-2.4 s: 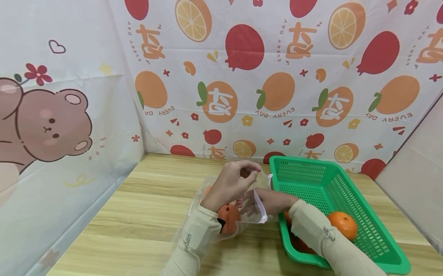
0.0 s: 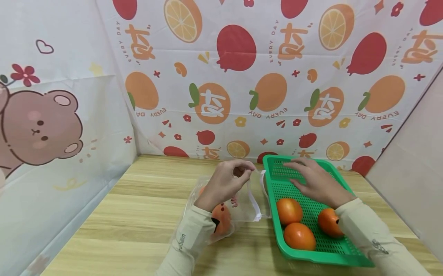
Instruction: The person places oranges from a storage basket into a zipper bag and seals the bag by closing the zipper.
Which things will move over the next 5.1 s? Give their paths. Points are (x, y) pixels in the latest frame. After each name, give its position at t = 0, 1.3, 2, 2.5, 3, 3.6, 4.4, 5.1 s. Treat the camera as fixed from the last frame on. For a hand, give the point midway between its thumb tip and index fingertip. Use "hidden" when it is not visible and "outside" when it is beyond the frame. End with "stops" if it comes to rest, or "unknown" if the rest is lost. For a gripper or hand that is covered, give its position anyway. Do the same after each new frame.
orange: (332, 222) (334, 225) (332, 224) (329, 217) (309, 195) (291, 186) (269, 186) (260, 192)
right hand: (276, 175) (311, 224) (313, 225) (307, 216) (292, 196) (273, 185) (252, 183) (246, 188)

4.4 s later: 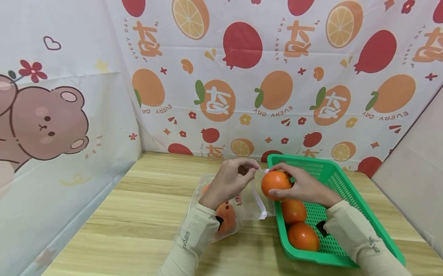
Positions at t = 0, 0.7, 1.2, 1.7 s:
orange: (276, 185) (267, 191) (264, 194) (260, 196)
right hand: (257, 182) (251, 187) (249, 191) (247, 195)

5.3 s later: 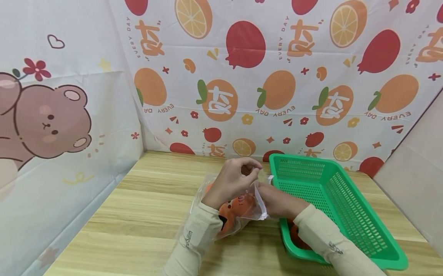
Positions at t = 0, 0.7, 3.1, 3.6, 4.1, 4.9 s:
orange: (243, 205) (242, 205) hidden hidden (230, 204) (230, 204)
right hand: (232, 202) (248, 207) unknown

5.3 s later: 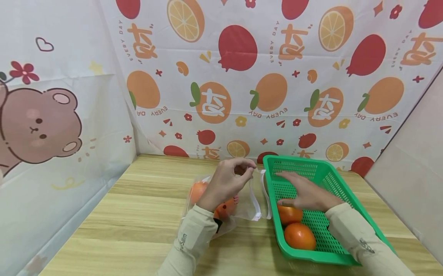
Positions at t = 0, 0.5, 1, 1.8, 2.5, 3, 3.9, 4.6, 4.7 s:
orange: (289, 211) (289, 211) (288, 209) (295, 195) (282, 186) (272, 188) (261, 194) (253, 193) (251, 193)
right hand: (266, 189) (268, 207) (268, 212) (276, 195) (268, 181) (263, 184) (249, 190) (241, 193) (240, 195)

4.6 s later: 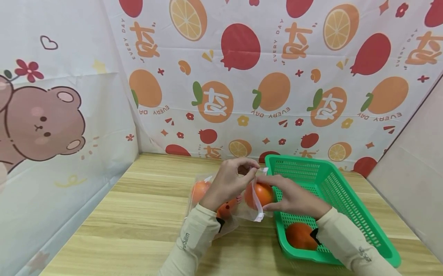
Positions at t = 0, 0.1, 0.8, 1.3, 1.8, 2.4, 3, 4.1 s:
orange: (259, 195) (257, 196) (252, 202) (249, 203) (247, 204) (247, 204) (243, 202) (241, 205)
right hand: (245, 195) (244, 196) (240, 203) (240, 207) (238, 208) (236, 210) (235, 201) (230, 205)

